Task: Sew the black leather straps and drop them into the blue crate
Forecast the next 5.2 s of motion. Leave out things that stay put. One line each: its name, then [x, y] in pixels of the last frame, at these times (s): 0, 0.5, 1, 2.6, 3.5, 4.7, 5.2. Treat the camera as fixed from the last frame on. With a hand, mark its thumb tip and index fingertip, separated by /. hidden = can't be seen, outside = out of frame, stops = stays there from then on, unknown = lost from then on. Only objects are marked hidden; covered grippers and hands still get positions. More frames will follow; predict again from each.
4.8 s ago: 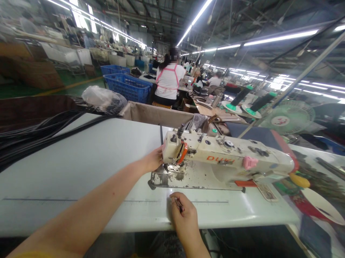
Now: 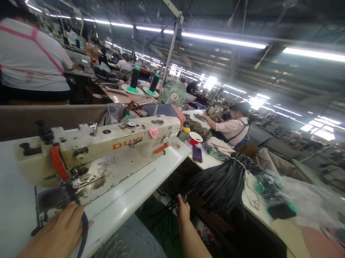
black leather strap: [85, 226] [86, 223] [88, 221] [60, 177] [44, 154] [56, 140] [56, 142]
black leather strap: [171, 205] [174, 204] [169, 195] [124, 189] [115, 196] [82, 211] [78, 209]
small metal thread snips: [185, 199] [186, 197] [182, 191] hidden hidden [100, 222] [95, 219]
right hand: [180, 193]/[177, 198] [179, 192]/[176, 197] [175, 185]/[171, 191] [123, 206]/[127, 192] [116, 212]/[119, 198] [90, 224]/[86, 209] [86, 221]/[79, 209]

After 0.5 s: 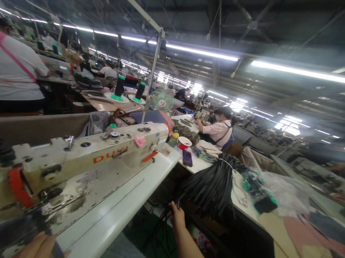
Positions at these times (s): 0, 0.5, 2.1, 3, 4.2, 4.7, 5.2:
black leather strap: [60, 256] [62, 253] [24, 202] [2, 176] [21, 158] [21, 160] hidden
black leather strap: [166, 214] [160, 205] [108, 206] [98, 215] [54, 241] [48, 239] [46, 237]
small metal thread snips: [178, 204] [174, 198] hidden hidden [78, 250] [71, 249] [71, 243]
right hand: [171, 200]/[169, 206] [166, 193]/[163, 200] [106, 226]/[112, 208] [99, 235]/[103, 217] [64, 256]/[59, 238] [59, 254]/[50, 239] [59, 247]/[53, 233]

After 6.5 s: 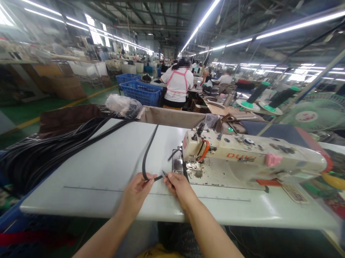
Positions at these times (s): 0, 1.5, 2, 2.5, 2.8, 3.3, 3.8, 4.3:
black leather strap: [145, 158] [71, 153] hidden hidden hidden hidden hidden hidden
black leather strap: [185, 171] hidden hidden [184, 169] [185, 173] [185, 175] [186, 179] [185, 174]
small metal thread snips: [165, 175] hidden hidden [187, 198] [187, 197] [194, 198] [201, 197] [201, 198]
left hand: [154, 180]/[152, 178] outside outside unknown

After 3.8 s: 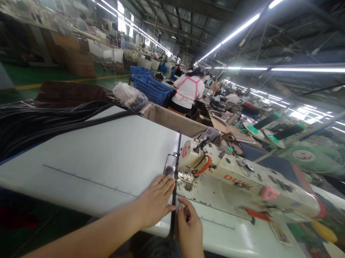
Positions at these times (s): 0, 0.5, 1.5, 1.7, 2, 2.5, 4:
black leather strap: [175, 189] [175, 183] [182, 145] [182, 145] [182, 145] [183, 143] [160, 146]
left hand: [177, 208]/[177, 184] [176, 207]/[176, 185] [174, 191]/[176, 179] [173, 189]/[176, 178] [173, 189]/[176, 178] [171, 179]/[175, 176] [169, 174]/[171, 175]
right hand: [180, 203]/[178, 200] [179, 204]/[176, 202] [180, 207]/[175, 207] [180, 207]/[175, 206] [179, 208]/[175, 207] [180, 208]/[175, 208] [181, 210]/[176, 208]

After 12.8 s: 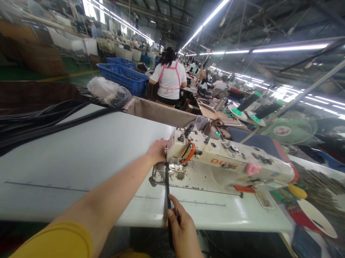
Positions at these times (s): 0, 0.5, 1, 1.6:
black leather strap: [172, 135] [171, 135] [168, 135] [148, 138]
black leather strap: [168, 197] [167, 192] [167, 186] [167, 179]
small metal thread snips: [177, 215] [175, 209] [176, 203] [164, 196]
left hand: [170, 154]/[170, 143] [167, 151]/[172, 147] [167, 150]/[167, 150] [153, 155]/[150, 157]
right hand: [169, 207]/[169, 195] [168, 204]/[167, 191] [172, 198]/[170, 186] [161, 194]/[157, 199]

